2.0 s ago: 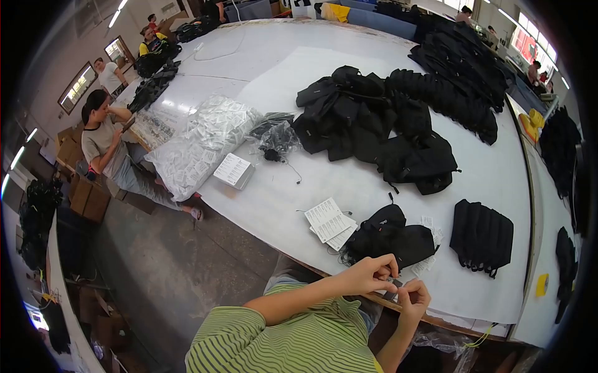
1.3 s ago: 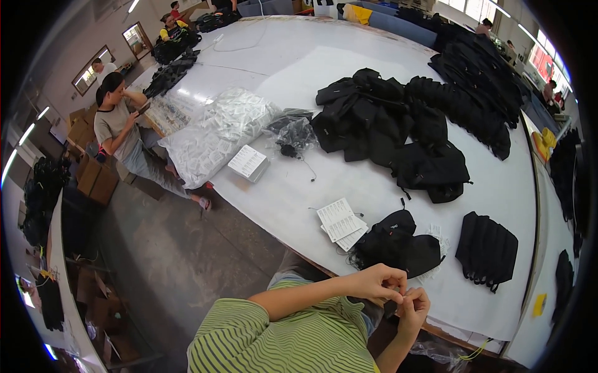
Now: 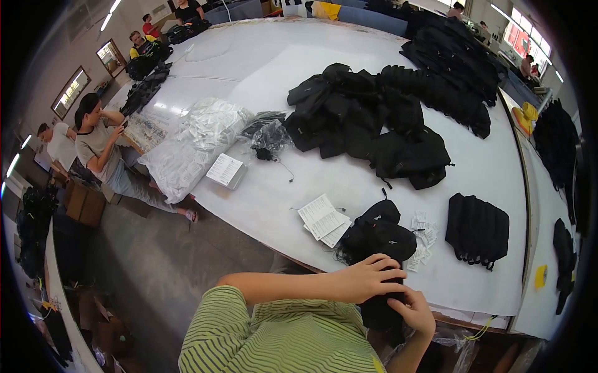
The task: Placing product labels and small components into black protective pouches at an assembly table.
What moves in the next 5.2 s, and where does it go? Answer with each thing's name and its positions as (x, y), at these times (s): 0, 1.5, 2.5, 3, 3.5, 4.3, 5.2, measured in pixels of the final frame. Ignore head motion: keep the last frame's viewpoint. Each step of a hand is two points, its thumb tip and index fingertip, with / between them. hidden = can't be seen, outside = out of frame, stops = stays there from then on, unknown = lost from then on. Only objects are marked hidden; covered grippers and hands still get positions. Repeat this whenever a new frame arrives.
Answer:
black zippered pouch: (382, 300) (352, 300) (338, 289) (359, 327) (361, 332) (356, 325) (345, 308)
black and white label card: hidden hidden (402, 327) (436, 299) (426, 299) (435, 292) hidden
left hand: (381, 291)/(403, 287) (332, 303)/(334, 293) (325, 294)/(326, 284) (354, 327)/(349, 316) (352, 332)/(348, 324) (351, 320)/(354, 310) (364, 231)/(363, 231)
right hand: (390, 302)/(389, 290) (383, 320)/(375, 302) (403, 333)/(402, 326) (433, 296)/(436, 292) (432, 302)/(423, 312) (446, 289)/(440, 288) (359, 332)/(370, 326)

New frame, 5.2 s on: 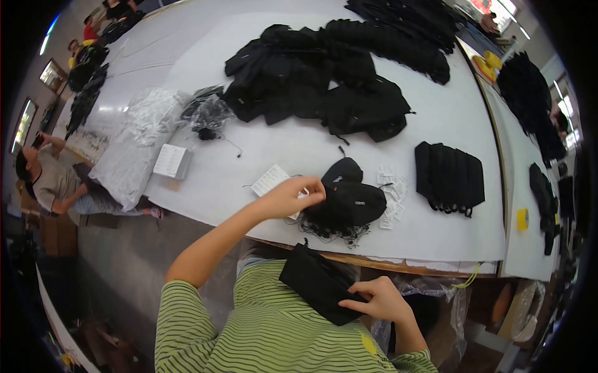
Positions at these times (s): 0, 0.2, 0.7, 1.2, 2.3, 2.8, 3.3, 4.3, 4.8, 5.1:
black zippered pouch: (320, 284) (314, 283) (376, 258) (373, 255) (310, 207) (338, 240) (316, 196) (322, 196) (342, 228) (336, 242)
left hand: (324, 197)/(322, 197) (378, 175)/(377, 170) (376, 171)/(374, 168) (374, 173)/(367, 165) (312, 215)/(311, 193) (341, 249)/(347, 225) (308, 183)/(326, 181) (310, 188)/(327, 186) (317, 213)/(321, 206) (321, 222)/(324, 217)
right hand: (342, 305)/(352, 296) (336, 305)/(344, 297) (389, 285)/(397, 281) (387, 278)/(394, 274) (374, 226)/(360, 219) (374, 207)/(382, 203) (336, 245)/(343, 238) (345, 240)/(334, 212) (379, 228)/(384, 218) (373, 244)/(377, 223)

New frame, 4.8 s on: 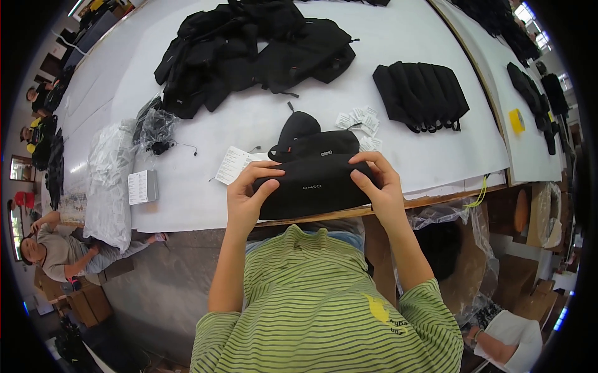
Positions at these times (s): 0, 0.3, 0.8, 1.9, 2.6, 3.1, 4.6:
black zippered pouch: (313, 187) (314, 203) (461, 92) (456, 95) stops
black and white label card: (233, 165) (233, 165) (233, 165) (233, 165) (217, 168) (212, 180) (273, 221)
thin black tag string: hidden hidden hidden hidden (345, 177) (365, 162) (296, 201)
left hand: (279, 182)/(280, 173) (286, 190)/(288, 183) (209, 184)/(204, 172) (231, 186)/(210, 172) (211, 180)/(197, 171) (208, 190)/(202, 182) (288, 215)/(288, 201)
right hand: (350, 175)/(352, 162) (351, 194)/(348, 170) (473, 103)/(478, 93) (388, 124)/(388, 120) (351, 182)/(353, 178) (374, 150)/(376, 150) (298, 205)/(301, 194)

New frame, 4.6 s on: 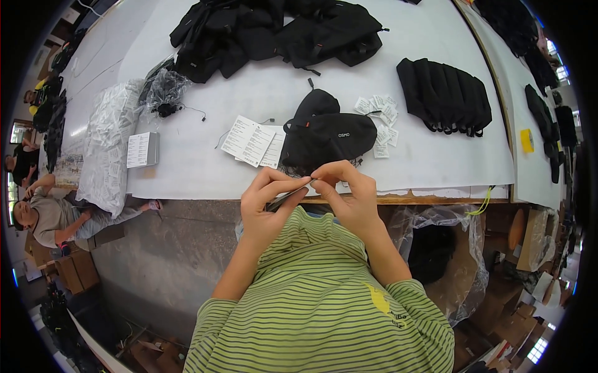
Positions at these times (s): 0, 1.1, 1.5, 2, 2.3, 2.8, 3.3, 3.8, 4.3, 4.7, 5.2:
black zippered pouch: (334, 136) (344, 141) (349, 154) (346, 149) (346, 149) (346, 149) (346, 149) (366, 166) (354, 177) (341, 183) (327, 188)
black and white label card: (285, 197) (336, 199) (333, 198) (330, 195) (325, 193) hidden hidden hidden hidden hidden hidden
thin black tag string: (311, 179) (345, 185) (340, 181) (334, 176) (341, 175) (334, 184) hidden hidden hidden hidden hidden
left hand: (299, 192)/(303, 178) (311, 135)/(305, 124) (327, 180)/(334, 174) (305, 168)/(306, 164) (321, 182)/(320, 176) (329, 192)/(327, 187) (339, 205)/(335, 200) (366, 234)/(366, 229) (332, 185)/(341, 173) (324, 193)/(334, 181) (315, 202)/(324, 193)
right hand: (313, 183)/(318, 172) (338, 193)/(339, 193) (335, 186)/(335, 180) (359, 179)/(365, 173) (358, 174)/(360, 170) (340, 179)/(340, 181) (342, 172)/(346, 174) (363, 182)/(372, 175) (375, 187)/(376, 180) (373, 187)/(374, 179) (352, 192)/(354, 178)

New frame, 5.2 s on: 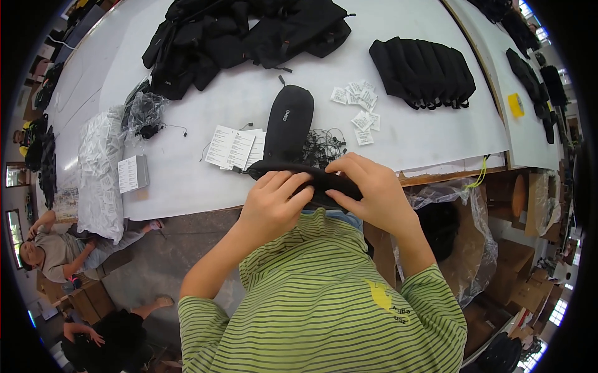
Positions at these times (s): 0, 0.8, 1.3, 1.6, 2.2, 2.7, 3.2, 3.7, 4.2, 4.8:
black zippered pouch: (308, 184) (307, 216) (305, 191) (299, 190) (267, 182) (257, 182) (284, 189) (307, 200) (316, 213) (308, 177)
black and white label card: hidden hidden hidden hidden (350, 214) (394, 173) (364, 137) (320, 195) hidden hidden
small white desiccant packet: (363, 120) (367, 118) (310, 192) hidden hidden hidden hidden hidden hidden hidden
left hand: (301, 199)/(309, 189) (300, 242)/(300, 229) (300, 216)/(300, 204) (287, 211)/(292, 198) (256, 200)/(257, 188) (249, 201)/(247, 191) (277, 206)/(277, 198) (297, 218)/(302, 208) (306, 228)/(308, 215) (295, 195)/(261, 164)
right hand: (337, 184)/(336, 170) (363, 124)/(372, 120) (330, 201)/(330, 169) (341, 227)/(333, 180) (344, 224)/(340, 212) (387, 186)/(387, 176) (369, 131)/(365, 148) (319, 205)/(340, 205) (332, 241)/(335, 220) (338, 210)/(335, 193)

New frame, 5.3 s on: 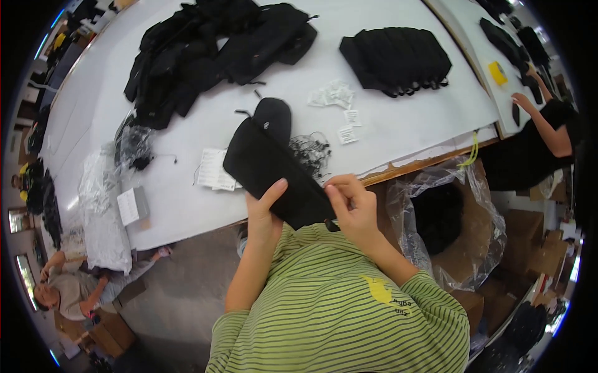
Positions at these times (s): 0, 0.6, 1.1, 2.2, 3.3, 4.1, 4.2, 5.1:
black zippered pouch: (276, 174) (304, 194) (307, 203) (242, 174) (277, 200) (262, 156) (264, 155) (256, 173)
left hand: (281, 182)/(268, 161) (307, 202)/(297, 175) (306, 201)/(306, 180) (223, 171)/(241, 158) (247, 181)/(245, 173) (246, 227)/(228, 205) (292, 222)/(271, 203) (262, 203)/(260, 207)
right hand: (327, 188)/(328, 183) (318, 149)/(318, 138) (326, 148)/(335, 142) (298, 224)/(273, 210) (305, 182)/(304, 174) (312, 156)/(301, 157) (309, 162)/(297, 163) (297, 165)/(285, 160)

